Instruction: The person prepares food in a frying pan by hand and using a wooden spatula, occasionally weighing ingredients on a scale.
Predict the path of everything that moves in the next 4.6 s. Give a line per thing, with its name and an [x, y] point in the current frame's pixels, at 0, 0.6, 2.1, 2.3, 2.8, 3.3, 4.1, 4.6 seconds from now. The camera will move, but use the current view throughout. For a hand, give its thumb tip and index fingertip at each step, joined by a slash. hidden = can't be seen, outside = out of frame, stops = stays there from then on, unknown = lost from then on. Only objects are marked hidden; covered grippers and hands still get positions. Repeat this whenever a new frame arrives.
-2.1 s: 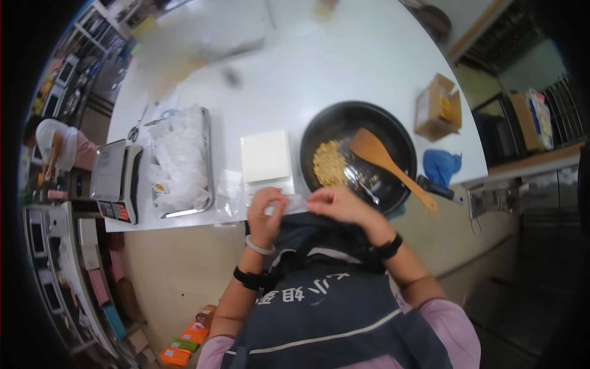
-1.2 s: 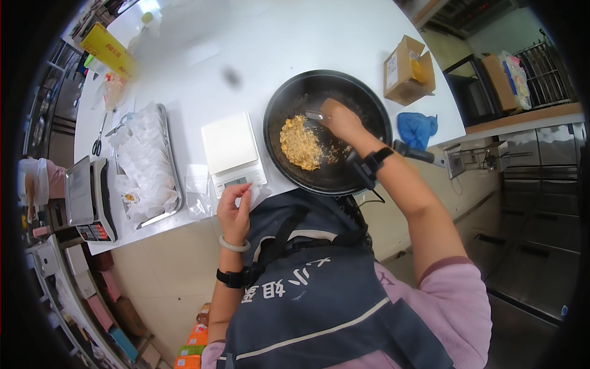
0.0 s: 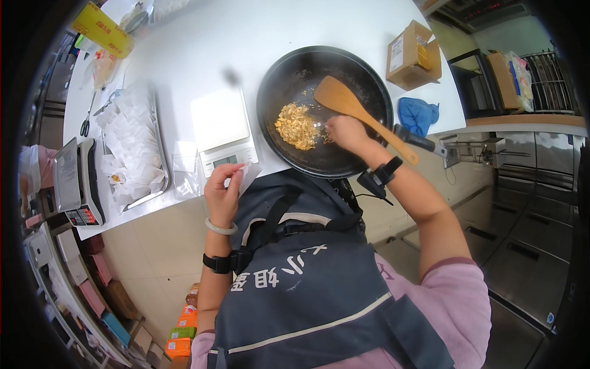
small metal scoop: [319, 127] [321, 126] [335, 129] [333, 128] [330, 126] [318, 133] [317, 129] [327, 132]
small white filter pouch: [249, 174] [282, 134] [247, 116] [219, 124] [216, 131] [216, 131] [210, 130] [120, 196]
left hand: [237, 171]/[240, 165] [276, 133]/[274, 129] [236, 115]/[234, 112] [209, 115]/[207, 114] unknown
right hand: [329, 127]/[328, 127] [339, 126]/[336, 130] [352, 130]/[354, 135] [349, 130]/[350, 134] [344, 131]/[343, 135] [334, 137]/[334, 141] [334, 133]/[333, 135] [339, 135]/[339, 135]

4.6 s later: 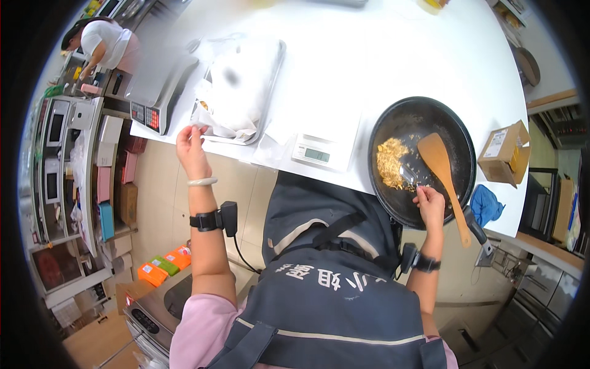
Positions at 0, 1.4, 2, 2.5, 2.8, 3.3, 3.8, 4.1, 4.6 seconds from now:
small white filter pouch: hidden [291, 125] [296, 126] [312, 96] [325, 140] [350, 176] [355, 178] [345, 173] [343, 177]
left hand: [196, 125]/[195, 124] [297, 148]/[290, 133] [297, 146]/[288, 133] [297, 145]/[291, 132] [310, 143]/[317, 142] [347, 168]/[344, 170] [350, 174]/[349, 175] [343, 180]/[341, 180] [342, 178]/[342, 177]
right hand: [418, 187]/[417, 187] [299, 126]/[299, 118] [298, 119]/[303, 118] [323, 94]/[328, 93] [342, 134]/[347, 133] [357, 166]/[360, 160] [356, 176]/[357, 167] [345, 177]/[350, 176] [350, 171]/[351, 175]

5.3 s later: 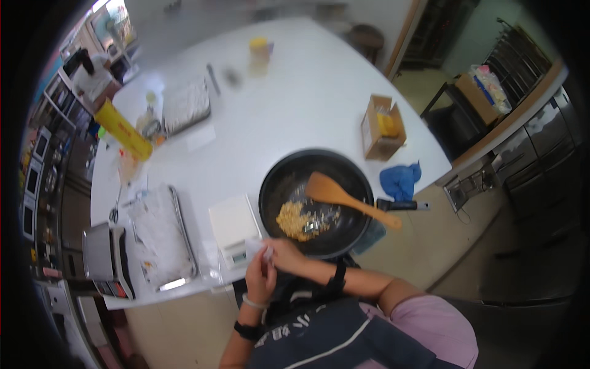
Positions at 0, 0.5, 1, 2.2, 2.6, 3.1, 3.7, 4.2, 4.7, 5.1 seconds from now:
small metal scoop: [312, 227] [312, 227] [312, 227] [313, 224] [302, 194] [306, 226] [311, 212] [319, 215] stops
small white filter pouch: [259, 248] [280, 249] [277, 257] [263, 257] [268, 258] [269, 259] [286, 222] [301, 224] [312, 227] [304, 218]
left hand: [271, 263]/[265, 245] [251, 255]/[247, 252] [262, 259]/[255, 246] [258, 257]/[256, 255] [260, 257]/[258, 256] [260, 258]/[257, 257] [279, 225]/[277, 223] [295, 224]/[294, 221] [306, 225]/[304, 223] [302, 222]/[300, 219]
right hand: [268, 251]/[260, 242] [285, 248]/[277, 245] [277, 258]/[277, 260] [326, 209]/[323, 207] [319, 193]/[318, 192] [313, 223]/[316, 226] [328, 211]/[327, 214] [335, 210]/[337, 214] [330, 211]/[332, 209] [337, 216]/[337, 214]

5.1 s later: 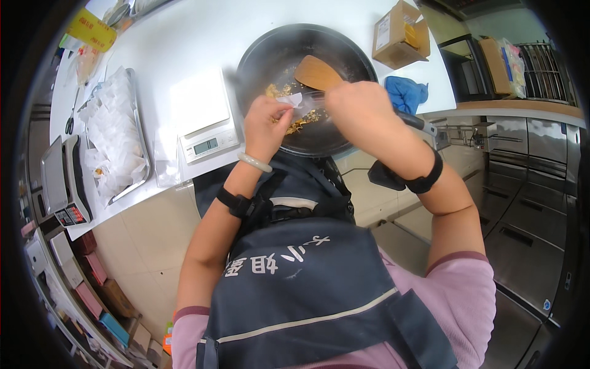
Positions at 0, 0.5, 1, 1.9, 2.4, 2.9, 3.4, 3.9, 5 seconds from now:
small metal scoop: [313, 96] [334, 87] [337, 78] [345, 75] [335, 64] [334, 61] [328, 68] [308, 99] [305, 108]
wooden spatula: [325, 78] [325, 78] [342, 87] [357, 83] [348, 72] [343, 70] [335, 85] stops
small white filter pouch: [290, 102] [235, 83] [193, 114] [193, 113] [193, 113] [193, 113] [190, 111] [172, 115] [110, 174]
left hand: [287, 107]/[286, 103] [225, 93]/[223, 88] [186, 106]/[183, 104] [188, 158]/[186, 153] [193, 155]/[192, 150] [184, 164]/[182, 159] [196, 114]/[184, 97] [166, 117]/[164, 112] [114, 163]/[105, 177]
right hand: [341, 105]/[341, 103] [346, 101]/[355, 98] [348, 96]/[353, 87] [368, 82]/[366, 74] [357, 71]/[355, 63] [352, 69]/[352, 64] [343, 79]/[344, 78] [323, 108]/[324, 106] [318, 114]/[319, 111]

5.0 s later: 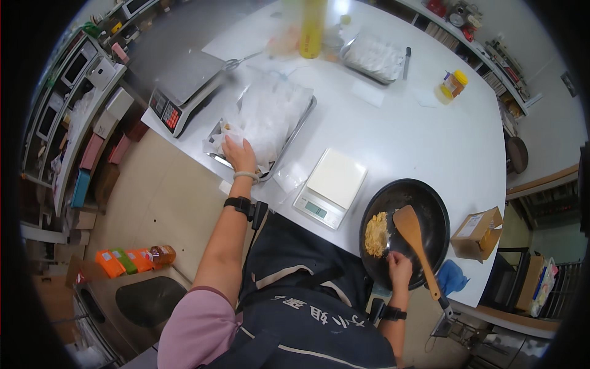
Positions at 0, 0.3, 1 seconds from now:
left hand: [244, 136]/[227, 133] [249, 138]/[220, 136] [297, 194]/[297, 179]

